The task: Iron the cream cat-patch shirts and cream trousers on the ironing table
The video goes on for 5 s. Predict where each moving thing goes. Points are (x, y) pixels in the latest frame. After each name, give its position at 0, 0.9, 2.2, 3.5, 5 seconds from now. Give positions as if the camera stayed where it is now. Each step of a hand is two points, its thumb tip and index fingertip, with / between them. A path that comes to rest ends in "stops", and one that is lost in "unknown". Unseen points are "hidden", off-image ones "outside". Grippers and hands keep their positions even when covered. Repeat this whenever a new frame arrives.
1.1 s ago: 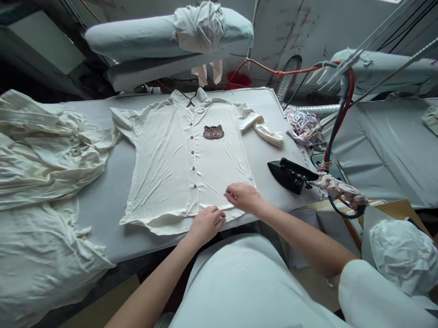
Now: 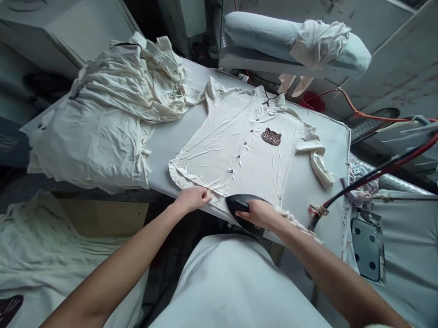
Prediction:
black steam iron: (246, 210) (215, 201) (253, 137) (336, 204) (336, 204)
cream cat-patch shirt: (240, 153) (236, 152) (222, 146) (207, 203) (223, 181)
left hand: (210, 197)/(205, 201) (164, 165)/(167, 167) (160, 162)/(159, 174) unknown
right hand: (238, 214)/(247, 215) (199, 196)/(212, 202) (243, 124)/(248, 129) (241, 266)/(241, 266) (266, 177)/(271, 170)

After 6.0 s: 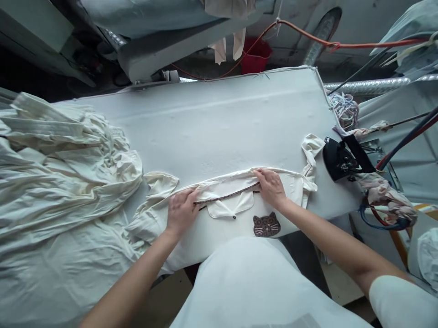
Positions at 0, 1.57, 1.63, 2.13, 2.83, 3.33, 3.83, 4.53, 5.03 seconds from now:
black steam iron: (344, 158) (344, 158) (344, 158) (344, 158) (344, 158) (351, 165) (273, 176) (249, 175) (224, 166)
cream cat-patch shirt: (229, 223) (220, 215) (216, 214) (223, 218) (250, 218) (229, 218) (229, 218) (229, 218) (217, 219)
left hand: (197, 203)/(200, 195) (205, 168)/(203, 178) (202, 168)/(201, 178) (245, 157)/(243, 171) (250, 157)/(244, 169) (231, 207)/(235, 196) (241, 157)/(244, 144) (226, 152)/(228, 146) (203, 168)/(205, 166)
right hand: (262, 182)/(253, 173) (228, 162)/(229, 162) (212, 175)/(217, 176) (230, 204)/(230, 206) (272, 183)/(266, 179) (343, 152)/(348, 162) (263, 166)/(268, 167) (239, 161)/(245, 166) (207, 181)/(218, 176)

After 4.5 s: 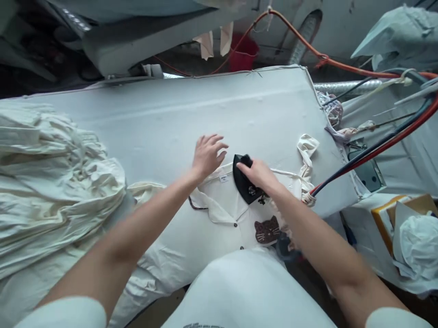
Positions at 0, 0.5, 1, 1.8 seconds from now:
black steam iron: (248, 179) (220, 172) (220, 210) (162, 212)
cream cat-patch shirt: (226, 232) (217, 229) (200, 237) (205, 240)
left hand: (222, 157)/(223, 150) (197, 175)/(199, 173) (203, 178)/(199, 178) (126, 240)/(122, 253)
right hand: (238, 166)/(243, 171) (205, 191)/(215, 183) (200, 214)/(213, 214) (133, 249)/(149, 231)

